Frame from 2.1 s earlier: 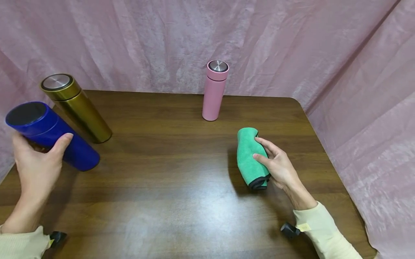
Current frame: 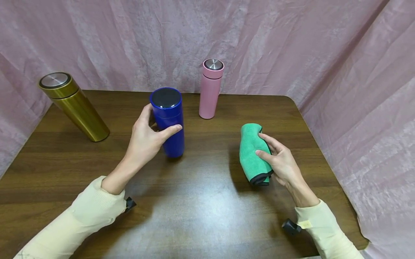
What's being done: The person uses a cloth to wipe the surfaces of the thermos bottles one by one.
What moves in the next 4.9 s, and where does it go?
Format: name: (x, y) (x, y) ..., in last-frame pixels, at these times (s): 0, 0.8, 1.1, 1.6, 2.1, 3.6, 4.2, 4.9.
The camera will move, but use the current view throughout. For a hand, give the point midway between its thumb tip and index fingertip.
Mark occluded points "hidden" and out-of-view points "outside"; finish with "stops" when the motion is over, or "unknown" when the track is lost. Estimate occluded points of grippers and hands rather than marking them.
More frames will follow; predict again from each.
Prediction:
blue thermos bottle: (170, 124) (196, 130) stops
green cloth with black trim: (254, 154) (252, 153) (251, 149) (243, 140) (223, 128) (218, 118) (226, 115) (225, 130)
left hand: (170, 115) (198, 121) (199, 123) (196, 122) stops
right hand: (254, 142) (252, 140) (251, 136) (243, 125) (221, 111) (213, 103) (220, 102) (218, 115)

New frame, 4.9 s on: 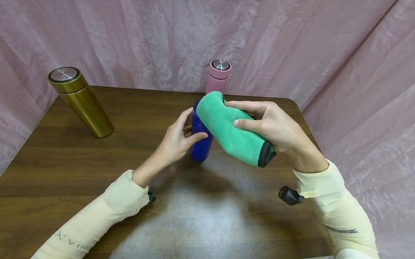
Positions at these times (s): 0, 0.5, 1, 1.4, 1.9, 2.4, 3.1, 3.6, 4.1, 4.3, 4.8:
green cloth with black trim: (233, 129) (222, 121) (222, 109) (234, 109) (244, 110) (230, 115) (226, 143) (222, 154) (226, 149) (229, 146) (231, 122)
right hand: (227, 114) (216, 106) (214, 97) (226, 97) (240, 94) (228, 101) (218, 127) (213, 139) (218, 133) (219, 127) (227, 106)

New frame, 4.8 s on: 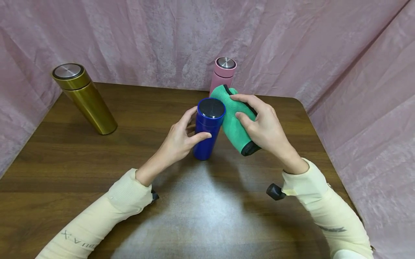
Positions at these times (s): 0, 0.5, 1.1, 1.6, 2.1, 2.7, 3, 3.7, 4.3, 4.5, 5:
blue thermos bottle: (207, 129) (207, 129) (208, 129) (207, 129) (207, 129) (205, 125) (202, 123) (202, 122) stops
green cloth with black trim: (237, 122) (234, 116) (230, 135) (223, 153) (223, 154) (242, 134) (244, 122) (223, 128) (218, 144) (218, 157) (224, 162)
left hand: (205, 121) (204, 120) (205, 121) (205, 121) (204, 120) (202, 114) (199, 110) (199, 110) (194, 108) stops
right hand: (232, 105) (232, 104) (224, 119) (217, 137) (217, 139) (240, 122) (245, 110) (226, 122) (218, 139) (217, 149) (219, 150)

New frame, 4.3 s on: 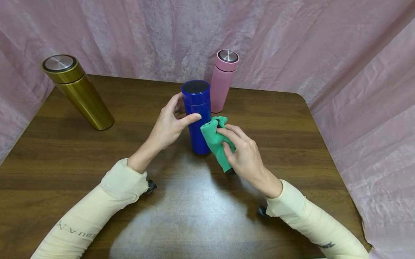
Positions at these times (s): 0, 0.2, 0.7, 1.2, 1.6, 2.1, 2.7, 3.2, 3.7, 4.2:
blue thermos bottle: (199, 118) (198, 117) (199, 118) (200, 119) (199, 119) (197, 118) (194, 117) (196, 117) (192, 116) (179, 102)
green cloth with black trim: (219, 142) (218, 155) (225, 160) (231, 136) (231, 118) (221, 126) (217, 147) (219, 161) (221, 163) (226, 160)
left hand: (194, 104) (193, 103) (194, 104) (195, 106) (195, 106) (192, 104) (189, 103) (189, 103) (188, 105) (170, 93)
right hand: (218, 136) (217, 147) (219, 148) (229, 122) (231, 103) (220, 116) (216, 138) (216, 151) (216, 154) (222, 149)

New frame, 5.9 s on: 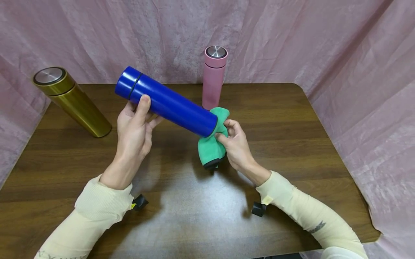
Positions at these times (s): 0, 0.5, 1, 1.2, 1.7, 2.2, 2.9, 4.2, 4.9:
green cloth with black trim: (213, 141) (205, 154) (209, 153) (215, 144) (222, 129) (221, 128) (206, 154) (214, 143) (206, 153)
right hand: (217, 129) (210, 142) (217, 143) (223, 135) (228, 121) (224, 120) (209, 142) (215, 130) (204, 140)

